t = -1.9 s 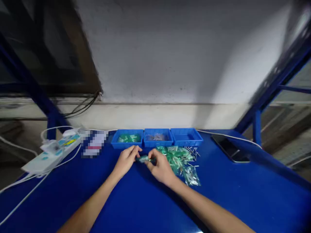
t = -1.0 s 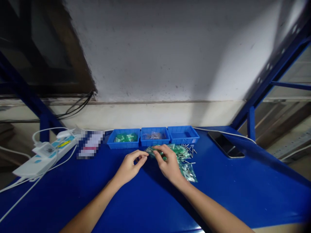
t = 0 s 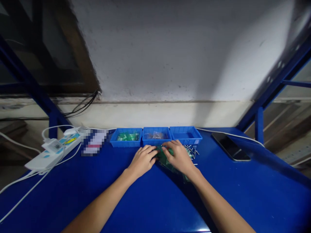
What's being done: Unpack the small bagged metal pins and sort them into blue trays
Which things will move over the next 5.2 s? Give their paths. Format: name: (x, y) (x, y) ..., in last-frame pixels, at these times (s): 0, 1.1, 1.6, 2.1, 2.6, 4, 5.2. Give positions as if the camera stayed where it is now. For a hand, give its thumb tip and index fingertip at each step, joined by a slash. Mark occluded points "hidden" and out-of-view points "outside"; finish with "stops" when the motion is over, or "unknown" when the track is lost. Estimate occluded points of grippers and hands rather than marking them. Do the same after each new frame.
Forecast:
green bag of metal pins: (160, 154) (153, 151) (155, 145) (154, 152) (150, 152) (121, 136) hidden
green bag of metal pins: hidden (138, 182) (138, 182) (138, 182) (138, 182) (152, 158) (137, 143)
left hand: (156, 158)/(160, 152) (148, 148)/(150, 147) (154, 155)/(155, 153) (148, 157)/(156, 151) (144, 145)/(148, 154) (125, 139)/(124, 138) (137, 142)/(136, 140)
right hand: (163, 147)/(162, 147) (161, 156)/(155, 156) (160, 150)/(156, 147) (160, 147)/(156, 154) (159, 156)/(150, 152) (156, 160)/(153, 159) (155, 161)/(146, 156)

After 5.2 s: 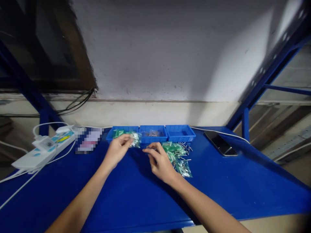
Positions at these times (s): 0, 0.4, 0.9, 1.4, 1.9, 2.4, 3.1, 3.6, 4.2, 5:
green bag of metal pins: (135, 139) (130, 133) hidden hidden hidden hidden hidden hidden hidden hidden
clear bag of metal pins: hidden (149, 150) (151, 153) (154, 147) (150, 146) (167, 125) hidden hidden hidden hidden
clear bag of metal pins: hidden hidden hidden hidden hidden hidden (148, 154) (148, 149) (147, 149) (174, 121)
left hand: (134, 139)/(133, 137) (133, 132)/(131, 131) (145, 150)/(148, 148) (149, 150)/(155, 149) (147, 144)/(147, 144) (148, 150)/(149, 145) (145, 155)/(146, 152) (147, 149)/(147, 150) (146, 142)/(148, 149) (156, 160)/(159, 150)
right hand: (152, 156)/(143, 152) (164, 142)/(161, 143) (166, 143)/(162, 143) (158, 141)/(155, 147) (154, 150)/(150, 144) (168, 130)/(164, 124) (154, 147)/(153, 146) (151, 146)/(151, 146) (154, 151)/(148, 151) (178, 125)/(176, 121)

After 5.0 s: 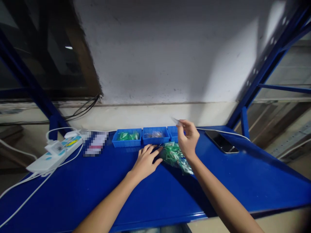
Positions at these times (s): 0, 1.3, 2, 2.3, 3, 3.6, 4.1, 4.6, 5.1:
clear bag of metal pins: hidden (152, 145) (151, 144) (167, 124) hidden hidden hidden hidden hidden
clear bag of metal pins: hidden hidden hidden hidden (157, 151) (154, 141) (155, 145) (154, 144) (154, 148)
left hand: (160, 159)/(162, 149) (151, 143)/(153, 149) (149, 149)/(153, 148) (158, 158)/(160, 147) (155, 154)/(157, 151) (149, 145)/(151, 141) (153, 146)/(155, 149) (151, 145)/(151, 144) (148, 142)/(154, 147)
right hand: (179, 125)/(177, 121) (157, 148)/(153, 148) (153, 145)/(152, 146) (168, 129)/(164, 124) (160, 156)/(157, 146) (160, 140)/(160, 144) (160, 146)/(156, 145) (158, 143)/(155, 149) (159, 148)/(156, 148)

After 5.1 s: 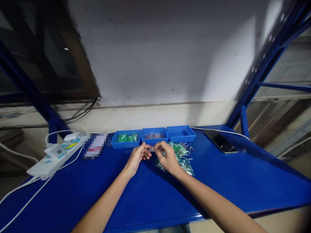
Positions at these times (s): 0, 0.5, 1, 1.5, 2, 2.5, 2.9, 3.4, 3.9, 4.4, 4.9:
green bag of metal pins: (162, 164) (162, 164) (158, 161) (156, 151) (150, 142) (147, 146) (133, 135) hidden hidden hidden hidden
green bag of metal pins: hidden hidden hidden hidden hidden hidden hidden hidden (158, 147) (160, 144) (141, 133)
left hand: (146, 144)/(152, 148) (151, 151)/(154, 151) (155, 159)/(154, 157) (154, 155)/(156, 153) (147, 146)/(148, 143) (145, 143)/(148, 145) (131, 134)/(130, 130) (139, 136)/(138, 131) (152, 142)/(158, 151) (158, 151)/(161, 145) (141, 134)/(140, 132)
right hand: (157, 149)/(154, 150) (157, 143)/(156, 150) (160, 140)/(158, 138) (157, 144)/(158, 138) (154, 148)/(151, 147) (154, 151)/(146, 144) (161, 141)/(158, 138) (165, 150)/(168, 144) (161, 148)/(158, 147) (162, 139)/(160, 145) (163, 148)/(157, 142)

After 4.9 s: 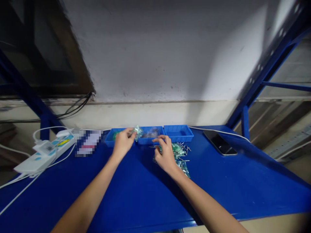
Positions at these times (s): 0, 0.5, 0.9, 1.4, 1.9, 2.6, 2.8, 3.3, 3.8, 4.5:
green bag of metal pins: (137, 132) (130, 132) (132, 136) hidden hidden hidden hidden hidden hidden hidden
green bag of metal pins: hidden hidden hidden hidden (164, 154) (148, 144) (149, 142) (146, 147) (152, 143) (148, 144)
left hand: (136, 133)/(136, 131) (130, 131)/(129, 130) (132, 133)/(132, 131) (140, 140)/(139, 136) (153, 157)/(155, 160) (145, 148)/(144, 145) (146, 152)/(149, 150) (145, 147)/(145, 146) (145, 147)/(150, 147) (150, 176)/(151, 155)
right hand: (158, 148)/(152, 142) (158, 145)/(156, 139) (158, 144)/(157, 139) (173, 139)/(172, 137) (165, 148)/(164, 147) (152, 146)/(150, 146) (153, 142)/(153, 147) (154, 150)/(147, 146) (152, 147)/(149, 144) (154, 146)/(154, 151)

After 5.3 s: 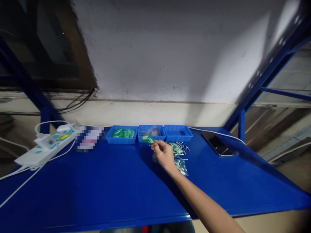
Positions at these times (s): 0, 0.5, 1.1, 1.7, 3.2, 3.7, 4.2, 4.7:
green bag of metal pins: (148, 139) (150, 139) (144, 148) (155, 142) (117, 124) (126, 133) hidden hidden
green bag of metal pins: hidden hidden hidden hidden hidden (161, 155) (156, 151) (150, 150)
right hand: (155, 144)/(151, 145) (157, 142)/(153, 143) (153, 152)/(147, 149) (160, 138)/(156, 142) (169, 142)/(161, 136) (162, 161)/(158, 148) (159, 149)/(153, 145) (154, 151)/(148, 151)

